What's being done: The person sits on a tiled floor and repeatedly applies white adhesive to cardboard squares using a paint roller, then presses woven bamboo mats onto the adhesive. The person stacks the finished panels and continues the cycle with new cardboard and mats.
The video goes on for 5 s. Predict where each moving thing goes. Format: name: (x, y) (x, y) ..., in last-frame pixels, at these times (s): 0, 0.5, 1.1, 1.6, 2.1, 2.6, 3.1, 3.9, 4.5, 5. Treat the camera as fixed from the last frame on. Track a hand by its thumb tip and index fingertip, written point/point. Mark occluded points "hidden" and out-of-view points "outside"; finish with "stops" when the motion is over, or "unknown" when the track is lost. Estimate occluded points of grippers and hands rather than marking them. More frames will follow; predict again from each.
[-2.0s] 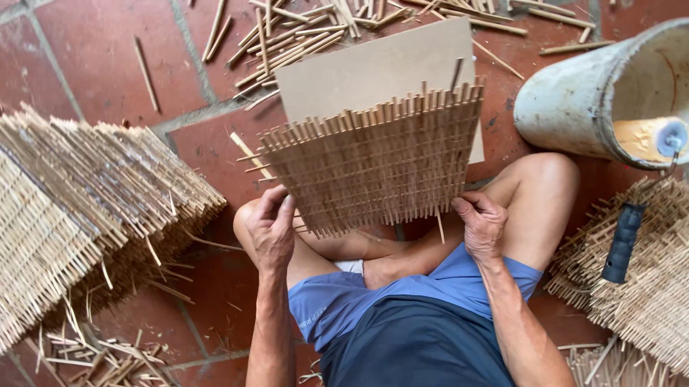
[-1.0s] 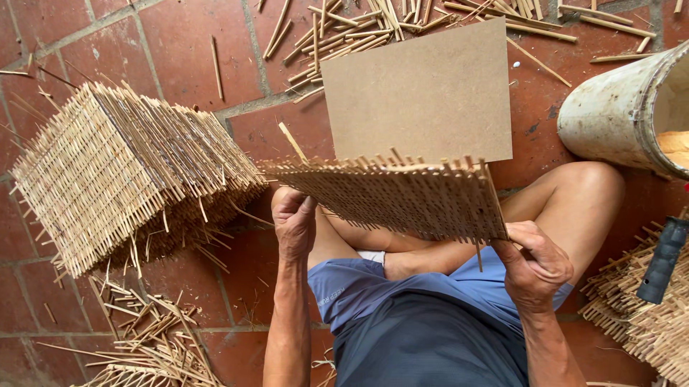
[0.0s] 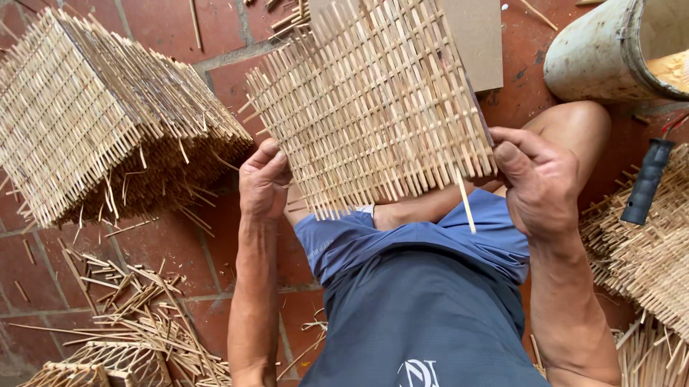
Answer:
woven bamboo mat with cardboard backing: (371, 108) (389, 71) (390, 66) (426, 78) (418, 83) (413, 69) (385, 66) (87, 74) (66, 100) (68, 93)
left hand: (282, 154)/(283, 143) (305, 91)/(308, 86) (305, 86)/(304, 77) (262, 147)/(261, 141) (324, 147)/(326, 149) (288, 126)/(288, 120) (306, 109)/(306, 102) outside (14, 153)/(6, 146) (26, 157)/(18, 150)
right hand: (505, 150)/(489, 136) (475, 117)/(477, 120) (476, 50)/(479, 50) (507, 50)/(504, 52) (526, 53)/(526, 51) (497, 52)/(496, 43) (476, 43)/(481, 38) outside (96, 20)/outside (99, 22)/(98, 15)

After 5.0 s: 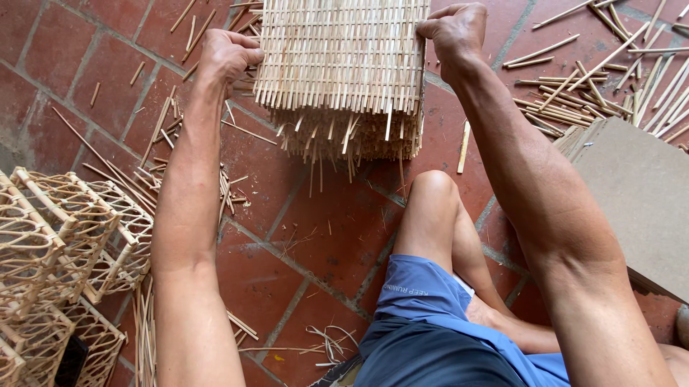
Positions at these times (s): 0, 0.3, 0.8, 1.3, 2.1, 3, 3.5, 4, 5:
woven bamboo mat with cardboard backing: (342, 45) (342, 45) (346, 43) (344, 48) (320, 54) stops
left hand: (262, 55)/(261, 46) (263, 58)/(262, 48) (266, 61)/(266, 51) (270, 54)/(276, 48) (385, 111)/(383, 79) (525, 226)/(508, 181) (521, 224)/(506, 180) (521, 224)/(512, 178) (541, 220)/(522, 182)
right hand: (418, 26)/(423, 22) (420, 25)/(423, 20) (422, 29)/(425, 23) (421, 31)/(415, 28) outside outside outside outside outside

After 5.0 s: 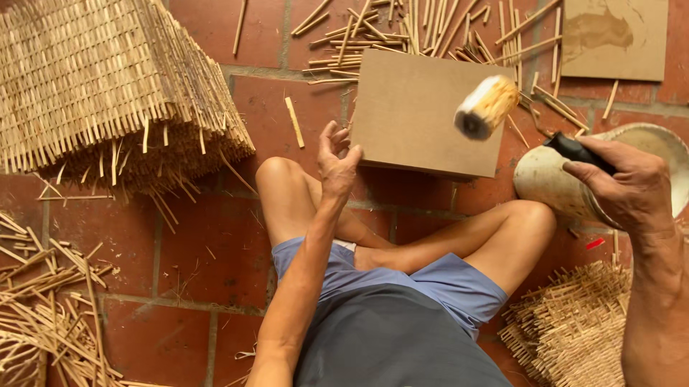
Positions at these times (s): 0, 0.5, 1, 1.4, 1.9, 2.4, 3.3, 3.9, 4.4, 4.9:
paint roller with black handle: (522, 118) (447, 97) (423, 85) (541, 117) (423, 71) (462, 58) (471, 74) (573, 102) (383, 90) (554, 135)
left hand: (358, 147)/(333, 123) (360, 150)/(330, 130) (358, 153)/(330, 133) (360, 153)/(332, 133) (361, 151)/(332, 132) (360, 152)/(333, 134) (360, 150)/(334, 134) (360, 148)/(335, 134) (355, 155)/(330, 143) (354, 154)/(324, 141)
right hand: (576, 168)/(587, 148) (507, 113)/(504, 97) (479, 95)/(474, 77) (581, 146)/(584, 123) (483, 78)/(476, 60) (514, 60)/(515, 51) (525, 91)/(525, 75) (609, 123)/(604, 101) (435, 99)/(430, 83) (605, 154)/(604, 136)

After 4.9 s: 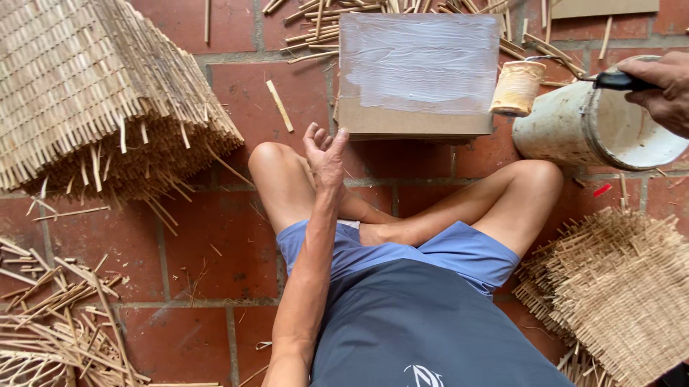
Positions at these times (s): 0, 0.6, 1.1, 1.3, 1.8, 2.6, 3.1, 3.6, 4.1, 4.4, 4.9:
paint roller with black handle: (554, 77) (388, 79) (529, 96) (406, 101) (525, 112) (420, 78) (471, 53) (485, 31) (454, 12) (372, 2) (621, 35)
left hand: (346, 126)/(314, 117) (323, 151)/(322, 143) (319, 148)/(330, 146) stops
right hand: (611, 90)/(609, 70) (448, 83)/(440, 64) (583, 115)/(582, 92) (463, 102)/(457, 90) (591, 119)/(584, 105) (477, 87)/(470, 68) (526, 68)/(521, 51) (545, 44)/(535, 23) (506, 25)/(496, 1) (425, 9)/outside (638, 89)/(639, 65)

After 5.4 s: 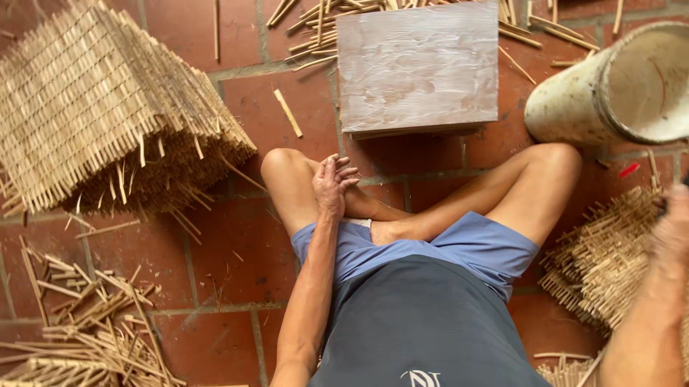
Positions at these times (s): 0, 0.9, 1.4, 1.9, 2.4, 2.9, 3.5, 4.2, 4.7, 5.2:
paint roller with black handle: (631, 65) (635, 195) stops
woven bamboo mat: (624, 263) (624, 263) outside outside (478, 136) (381, 93) (390, 88) (417, 76) (422, 83) (427, 92)
left hand: (329, 151)/(339, 146) (429, 235)/(434, 226) (495, 266)/(499, 257) (541, 277)/(548, 255) (359, 146)/(374, 141) (326, 102)/(324, 86) (334, 100)/(328, 85) (339, 98)/(336, 90) (342, 93)/(341, 88) (345, 104)/(346, 99)

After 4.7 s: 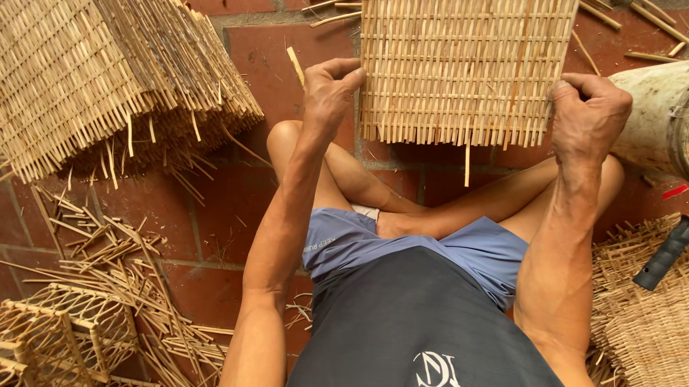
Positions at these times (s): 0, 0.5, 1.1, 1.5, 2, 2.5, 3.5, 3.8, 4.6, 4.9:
woven bamboo mat: (461, 62) (467, 78) (448, 103) (412, 102) (395, 100) (400, 99) (439, 120) (445, 122) (441, 124) (453, 119)
left hand: (361, 70)/(361, 61) (363, 82)/(365, 75) (355, 114)/(355, 107) (342, 118)/(339, 113) (329, 117)/(324, 115) (334, 117)/(329, 112) (353, 134)/(353, 128) (355, 137)/(353, 124) (353, 139)/(350, 127) (359, 135)/(355, 120)
right hand: (566, 94)/(561, 78) (555, 106)/(556, 94) (554, 142)/(554, 133) (533, 155)/(527, 139) (523, 160)/(511, 150) (519, 157)/(507, 147) (516, 169)/(531, 149) (514, 166)/(525, 153) (512, 168)/(527, 149) (517, 166)/(532, 149)

